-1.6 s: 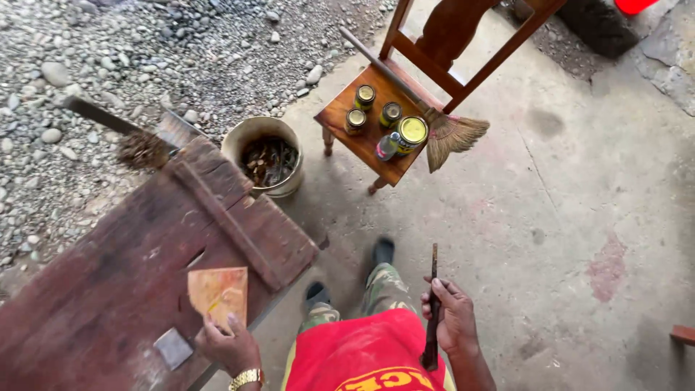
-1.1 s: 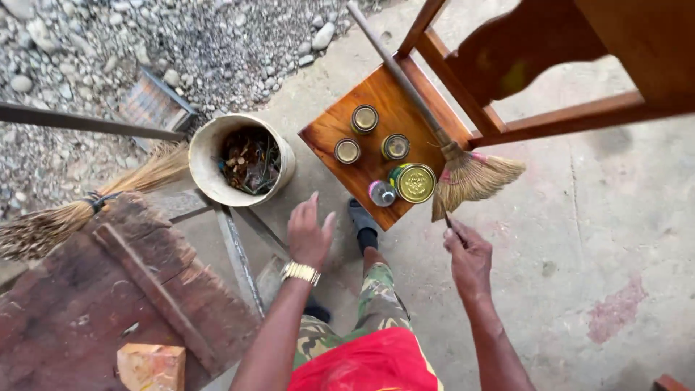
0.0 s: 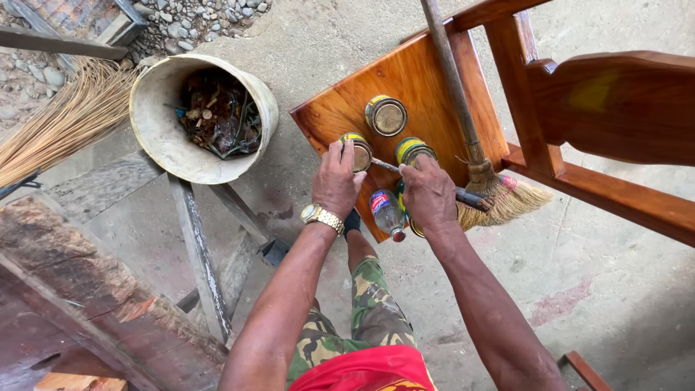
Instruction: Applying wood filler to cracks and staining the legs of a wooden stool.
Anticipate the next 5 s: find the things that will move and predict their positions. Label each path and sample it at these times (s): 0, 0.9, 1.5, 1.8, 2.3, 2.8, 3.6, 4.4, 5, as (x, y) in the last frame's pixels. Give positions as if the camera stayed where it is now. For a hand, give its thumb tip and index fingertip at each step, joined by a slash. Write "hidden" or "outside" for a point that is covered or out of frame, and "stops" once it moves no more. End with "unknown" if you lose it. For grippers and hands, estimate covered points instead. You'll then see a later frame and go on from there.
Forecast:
narrow chisel with dark handle: (426, 184) (424, 190) (407, 187) (415, 187) (419, 186) (419, 187) (432, 192) (440, 178) (442, 185)
small round metal can lid: (357, 157) (315, 160) (299, 217) (298, 216) (311, 217) (307, 220) (311, 220) (314, 220) (308, 224)
left hand: (364, 177)/(350, 139) (327, 172)/(313, 157) (302, 225)/(298, 216) (301, 225)/(296, 217) (314, 227)/(309, 218) (310, 229)/(306, 221) (315, 228)/(310, 219) stops
right hand: (406, 174)/(404, 172) (399, 178)/(401, 180) (380, 175)/(379, 171) (389, 174)/(391, 173) (399, 174)/(397, 175) (393, 175)/(391, 175) (407, 183)/(407, 179) (416, 171)/(409, 169) (420, 181)/(419, 182)

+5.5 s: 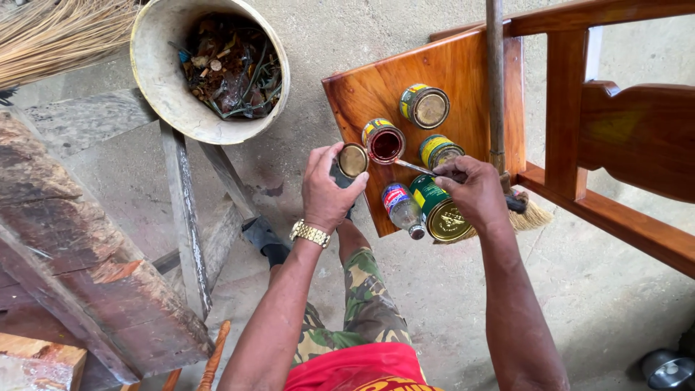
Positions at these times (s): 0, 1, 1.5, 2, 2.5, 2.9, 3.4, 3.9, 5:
wedge-shaped wooden mixing board: (39, 366) (39, 366) (39, 366) (57, 317) (21, 357) outside outside outside outside
narrow chisel with dark handle: (460, 184) (466, 204) (460, 208) (196, 342) (151, 344) outside outside outside outside
small round metal can lid: (352, 161) (372, 134) (221, 236) stops
left hand: (365, 175)/(343, 146) (378, 162)/(372, 126) (293, 238)/(264, 212) (100, 335)/(118, 319) (102, 339)/(99, 313) (59, 390)/(71, 371) outside outside outside
right hand: (436, 182)/(438, 173) (452, 207)/(452, 194) (449, 210)/(442, 201) (186, 347)/(184, 334) (134, 345)/(144, 337) outside/(90, 388) outside outside outside

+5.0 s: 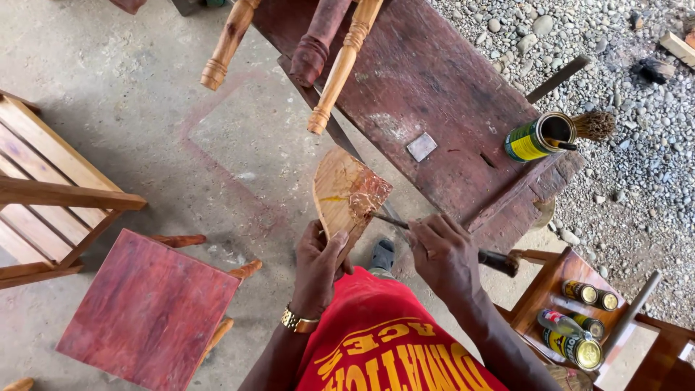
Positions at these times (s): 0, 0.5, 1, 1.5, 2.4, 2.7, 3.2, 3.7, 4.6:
narrow chisel with dark handle: (440, 240) (440, 243) (437, 245) (432, 254) (443, 240) (441, 239) (438, 245) (435, 246) (431, 242)

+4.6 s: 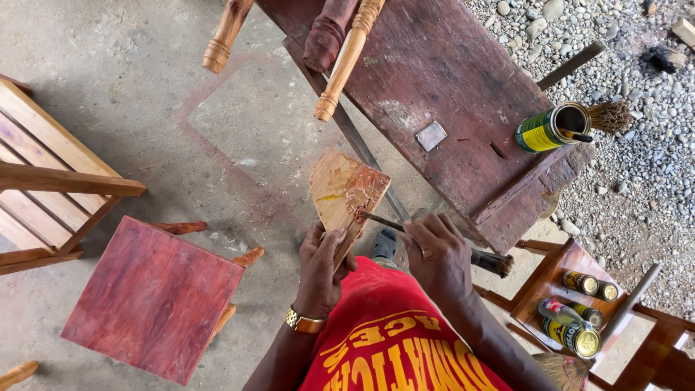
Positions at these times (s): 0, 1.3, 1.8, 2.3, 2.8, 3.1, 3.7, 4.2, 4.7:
wedge-shaped wooden mixing board: (346, 195) (290, 132) (280, 93) (271, 69) (271, 72) (272, 72) (276, 82) stops
narrow chisel with dark handle: (435, 240) (374, 183) (359, 142) (322, 134) (312, 146) (309, 148) (307, 162) (302, 165) (302, 150)
left hand: (339, 230)/(339, 222) (286, 166)/(285, 158) (270, 129)/(271, 128) (248, 96)/(250, 99) (241, 95)/(246, 100) (241, 96)/(245, 99) (243, 106)/(248, 109) (244, 105)/(250, 108) (242, 100)/(248, 106)
right hand: (401, 236)/(406, 228) (346, 178)/(350, 172) (329, 140)/(331, 132) (299, 124)/(304, 115) (287, 133)/(293, 125) (288, 134)/(294, 127) (287, 143)/(294, 140) (285, 146)/(290, 144) (283, 137)/(290, 133)

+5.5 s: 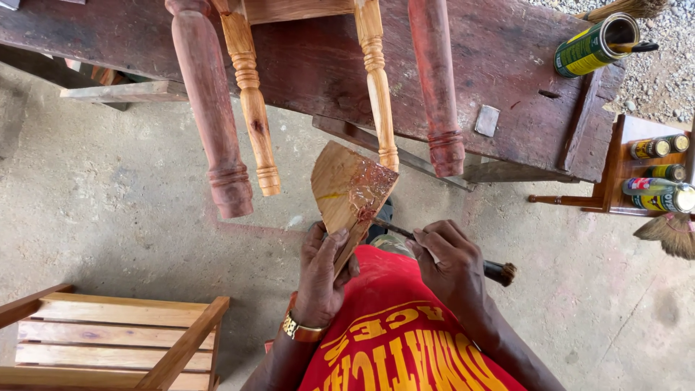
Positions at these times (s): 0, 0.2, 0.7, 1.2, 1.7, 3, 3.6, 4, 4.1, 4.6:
narrow chisel with dark handle: (439, 245) (445, 246) (442, 251) (450, 251) (458, 248) (454, 244) (447, 250) (437, 250) (435, 257) (439, 250)

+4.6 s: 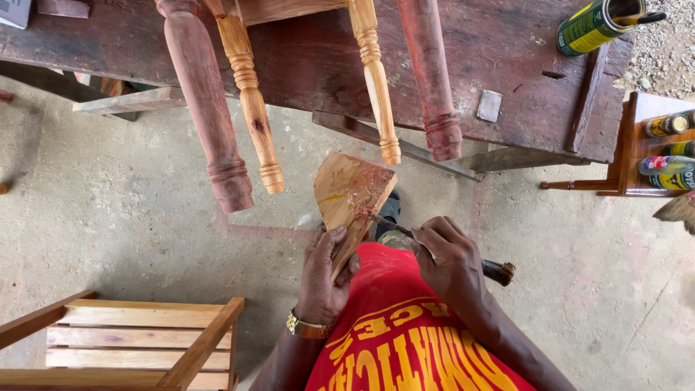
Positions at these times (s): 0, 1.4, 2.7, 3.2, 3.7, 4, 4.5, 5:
wedge-shaped wooden mixing board: (352, 198) (344, 193) (97, 86) (144, 75) (192, 97) (201, 96) (203, 87) (145, 113)
narrow chisel with dark handle: (439, 244) (417, 237) (310, 171) (321, 164) (334, 134) (332, 126) (331, 125) (318, 149)
left hand: (337, 229)/(343, 228) (328, 224)/(332, 228) (128, 156)/(129, 140) (176, 138)/(175, 142) (194, 155)/(210, 146) (199, 151)/(215, 145) (201, 143)/(211, 133) (151, 170)/(163, 157)
right hand: (411, 242)/(414, 234) (390, 233)/(395, 227) (279, 157)/(272, 146) (302, 169)/(291, 155) (298, 145)/(285, 126) (294, 137)/(282, 118) (295, 134)/(284, 114) (300, 149)/(292, 136)

